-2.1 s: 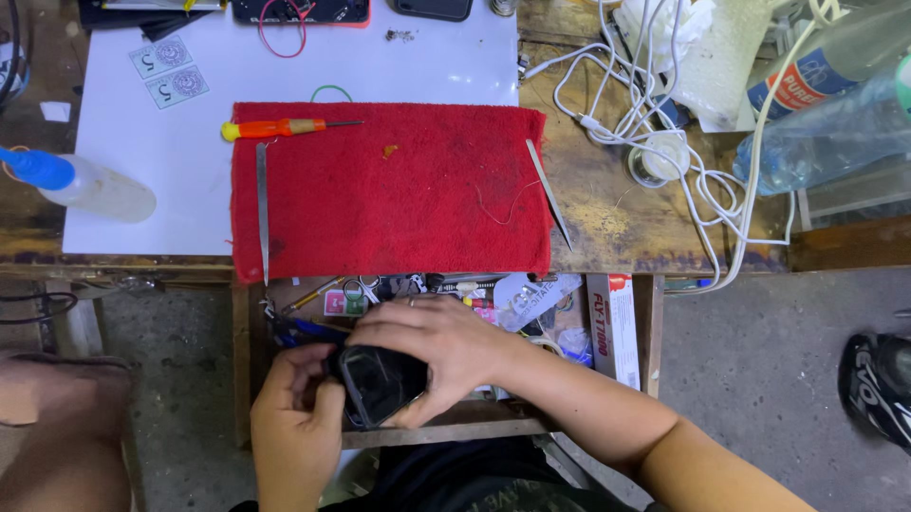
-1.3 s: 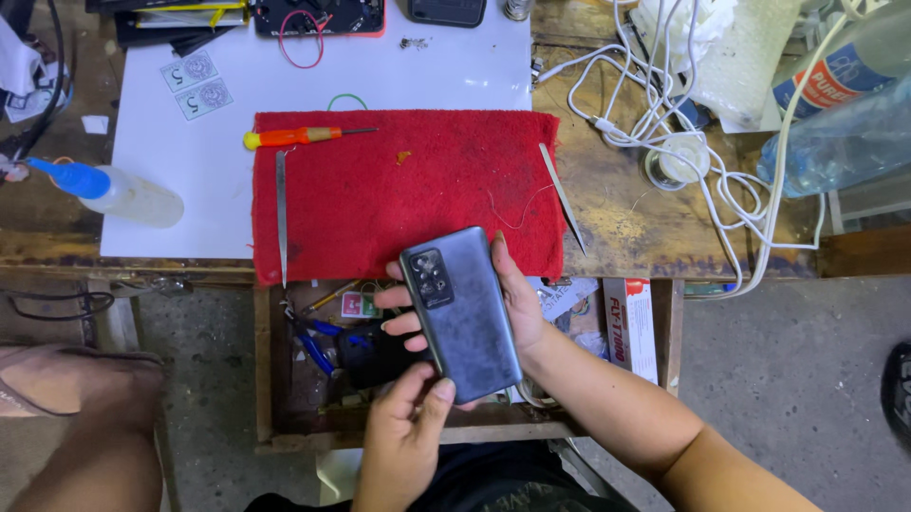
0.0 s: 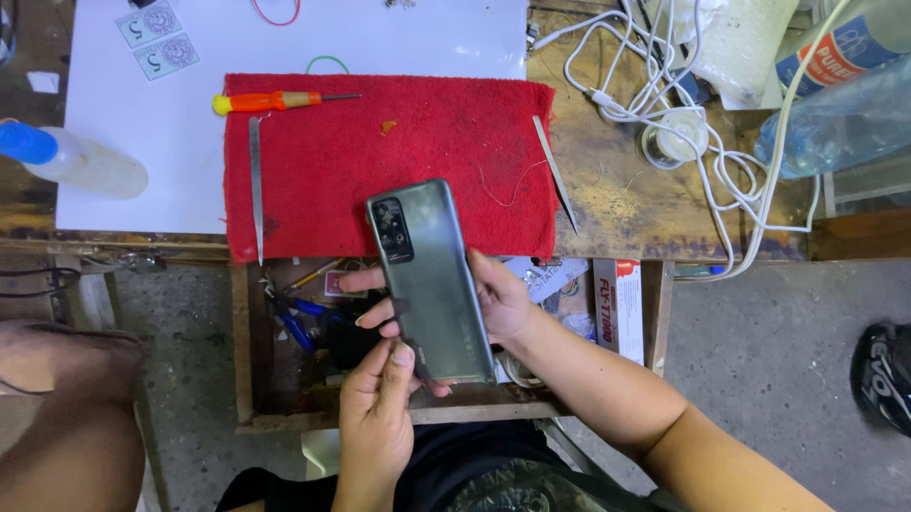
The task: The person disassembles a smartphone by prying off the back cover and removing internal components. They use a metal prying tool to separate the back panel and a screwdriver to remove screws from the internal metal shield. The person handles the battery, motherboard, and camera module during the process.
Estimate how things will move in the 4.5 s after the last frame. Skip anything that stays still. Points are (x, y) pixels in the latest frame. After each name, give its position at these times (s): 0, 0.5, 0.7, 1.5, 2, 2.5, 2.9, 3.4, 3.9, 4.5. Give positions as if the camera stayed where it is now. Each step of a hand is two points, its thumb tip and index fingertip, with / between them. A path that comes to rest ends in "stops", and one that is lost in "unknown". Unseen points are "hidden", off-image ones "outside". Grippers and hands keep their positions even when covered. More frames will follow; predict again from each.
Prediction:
dark smartphone: (431, 284) (427, 293) (431, 288) (449, 276) (449, 277) (454, 274) (461, 280) (417, 298) (433, 311) (418, 318)
dark phone back cover: (433, 287) (422, 293) (428, 290) (450, 280) (450, 280) (455, 278) (463, 283) (419, 301) (436, 314) (420, 322)
metal tweezers-style prying tool: (256, 189) (256, 189) (256, 189) (235, 148) (381, 101) (350, 87) (301, 160) (269, 290) (333, 376) (264, 367)
left hand: (400, 349)/(434, 342) (422, 363)/(394, 330) (427, 359)/(399, 326) (220, 163)/(214, 169) (418, 135)/(388, 121) (385, 107)/(373, 112) (351, 175)/(340, 176) (272, 316)/(278, 280) (315, 346)/(291, 316) (337, 330)/(298, 327)
right hand: (476, 246)/(381, 266) (458, 326)/(387, 229) (459, 314)/(388, 227) (475, 262)/(385, 249) (479, 260)/(380, 268) (481, 261)/(386, 255) (494, 271)/(398, 251) (444, 268)/(375, 253) (440, 286)/(410, 277) (431, 301)/(400, 293)

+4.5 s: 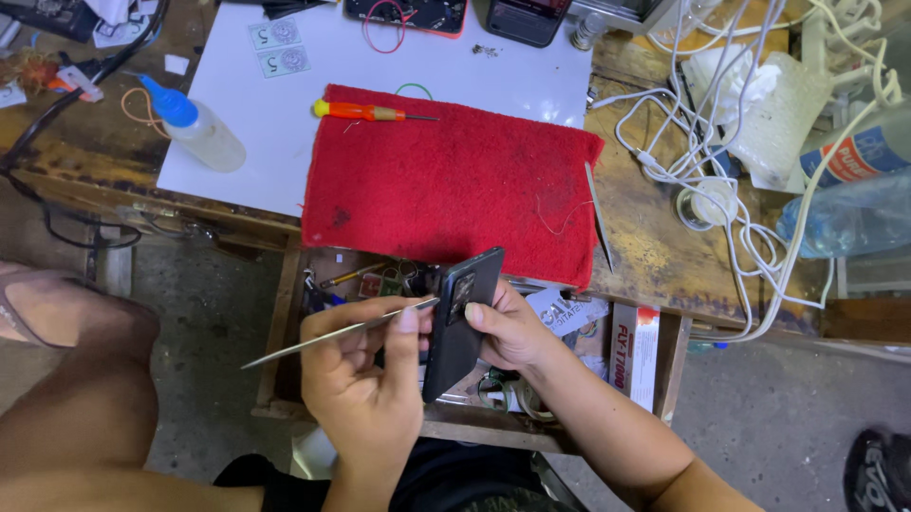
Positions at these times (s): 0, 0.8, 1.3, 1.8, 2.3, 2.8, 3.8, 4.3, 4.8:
dark smartphone: (460, 324) (459, 324) (452, 335) (464, 334) (461, 327) (464, 326) (501, 311) stops
dark phone back cover: (461, 329) (460, 328) (452, 337) (464, 336) (462, 330) (464, 330) (497, 317) (504, 323) (475, 384)
metal tweezers-style prying tool: (342, 333) (341, 340) (346, 343) (349, 328) (344, 315) (345, 315) (433, 335) (444, 335) (366, 336)
left hand: (405, 313)/(373, 304) (406, 313)/(372, 303) (404, 306)/(381, 307) (403, 309)/(386, 302) (396, 306)/(387, 297) (397, 305)/(383, 296) (463, 338)/(440, 327) (486, 357)/(454, 348) (447, 403)/(454, 389)
right hand: (476, 309)/(444, 300) (463, 314)/(435, 308) (448, 320)/(425, 306) (507, 250)/(419, 296) (516, 251)/(422, 289) (525, 259)/(426, 290) (588, 261)/(466, 273) (603, 262)/(483, 272) (567, 274)/(459, 276)

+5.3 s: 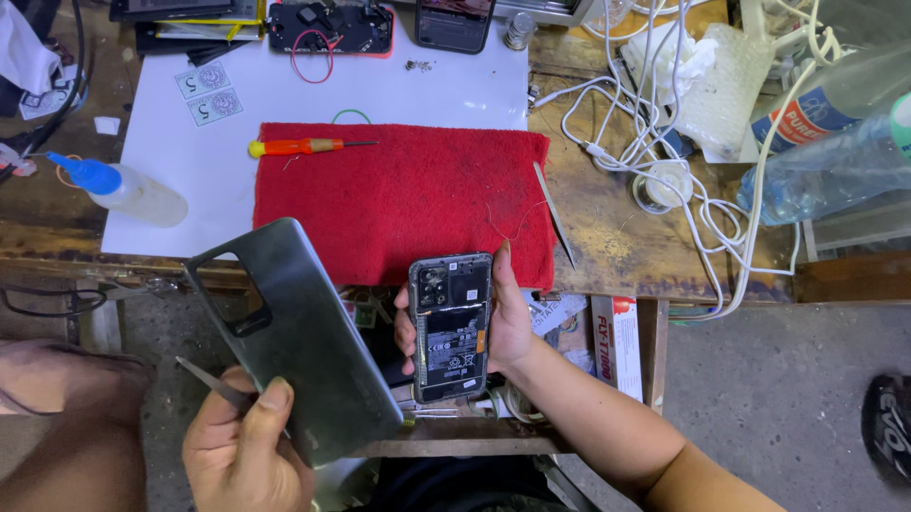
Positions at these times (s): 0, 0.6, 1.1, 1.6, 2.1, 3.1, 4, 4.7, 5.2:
dark smartphone: (450, 329) (449, 332) (437, 347) (421, 361) (417, 358) (414, 364) (415, 359) stops
dark phone back cover: (295, 343) (309, 223) stops
metal tweezers-style prying tool: (218, 385) hidden hidden (334, 338) (324, 337) stops
left hand: (277, 392)/(281, 373) (288, 280)/(270, 263) (377, 318)/(348, 288) (382, 333)/(373, 319) (363, 323)/(367, 318) stops
right hand: (513, 246)/(402, 301) (509, 252)/(402, 307) (484, 264)/(386, 328) (447, 284)/(371, 344) (447, 277)/(367, 334) (437, 282)/(362, 336) stops

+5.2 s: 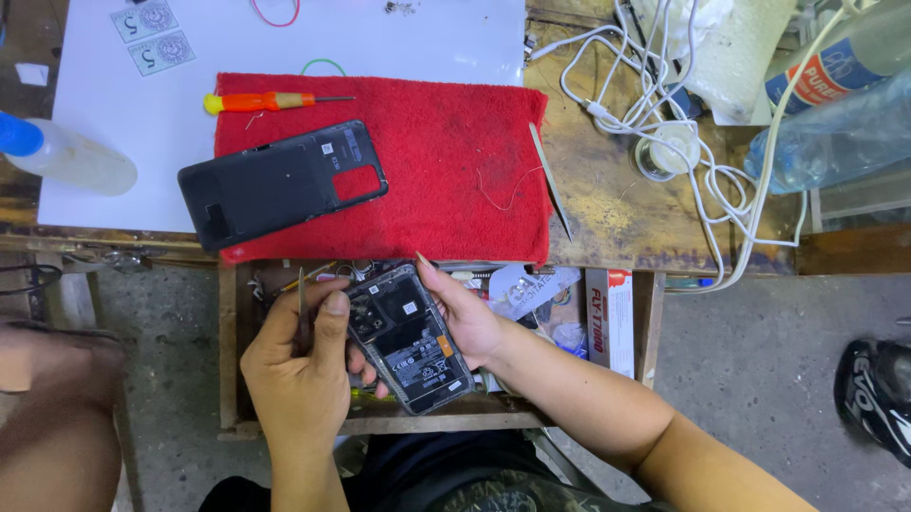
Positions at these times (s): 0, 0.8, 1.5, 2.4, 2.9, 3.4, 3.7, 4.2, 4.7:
metal tweezers-style prying tool: (302, 313) (304, 322) (303, 326) hidden hidden hidden hidden outside (311, 322)
left hand: (339, 298)/(347, 290) (337, 305)/(349, 292) (330, 306)/(350, 295) (242, 440)/(337, 423) (254, 471)/(340, 461) (260, 481)/(338, 480) (254, 495)/(327, 503) outside (381, 326)/(342, 286)
right hand: (425, 256)/(352, 314) (432, 257)/(349, 315) (436, 258)/(350, 322) (442, 249)/(349, 325) (446, 249)/(350, 325) (446, 249)/(350, 324) (449, 247)/(353, 323) (450, 248)/(352, 325) (439, 256)/(364, 295)

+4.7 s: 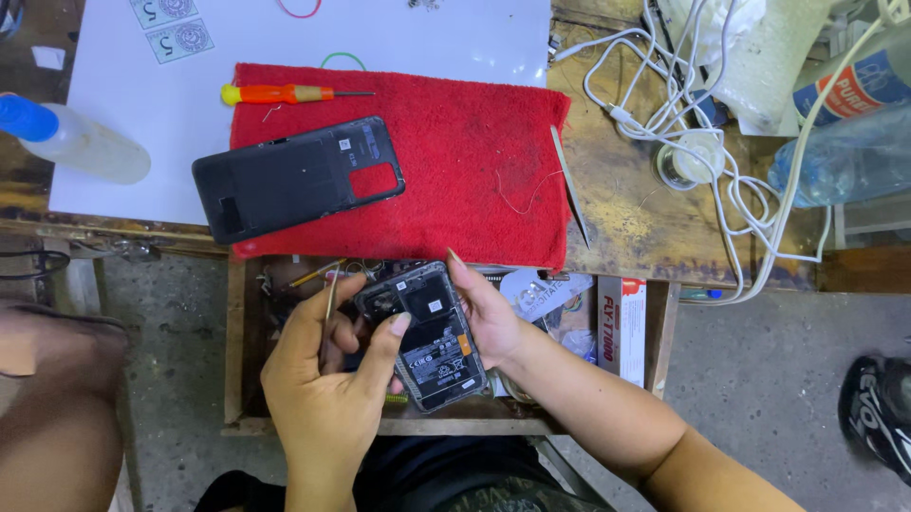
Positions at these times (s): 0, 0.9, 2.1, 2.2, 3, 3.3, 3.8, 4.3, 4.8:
dark smartphone: (424, 337) (425, 339) (424, 333) (426, 332) (438, 319) (438, 316) (441, 322) (452, 321) (447, 336)
metal tweezers-style prying tool: (329, 316) (342, 293) (341, 308) (342, 307) (323, 283) (318, 291) (345, 333) (359, 343) hidden
left hand: (399, 323)/(361, 280) (345, 309)/(375, 281) (390, 316)/(372, 277) (392, 314)/(375, 274) (333, 303)/(349, 270) (338, 313)/(350, 289) (388, 324)/(393, 309) (401, 335)/(408, 319) (470, 472)/(440, 400)
right hand: (457, 253)/(380, 290) (459, 247)/(372, 325) (456, 256)/(387, 285) (457, 253)/(390, 284) (476, 229)/(380, 296) (473, 230)/(375, 286) (474, 259)/(382, 267) (481, 223)/(381, 269) (461, 234)/(361, 300)

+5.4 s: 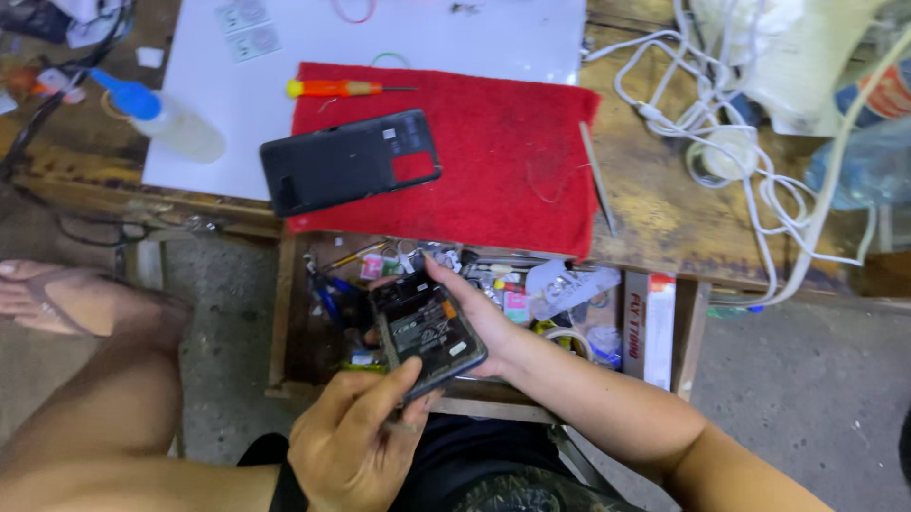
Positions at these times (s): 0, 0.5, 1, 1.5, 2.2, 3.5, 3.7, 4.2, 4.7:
dark smartphone: (426, 334) (417, 322) (418, 324) (428, 324) (444, 331) (455, 328) (456, 328) (459, 327) (466, 321)
left hand: (432, 393)/(409, 363) (410, 371)/(386, 336) (424, 376)/(399, 340) (439, 382)/(414, 348) (482, 428)/(463, 389) (484, 430)/(476, 394) (481, 425)/(476, 390) (479, 424)/(478, 389) (409, 419)/(414, 382)
right hand: (428, 256)/(372, 290) (421, 267)/(374, 297) (421, 262)/(375, 290) (426, 253)/(375, 280) (448, 239)/(375, 261) (489, 242)/(385, 269) (499, 246)/(391, 275) (501, 249)/(399, 277) (508, 245)/(410, 274)

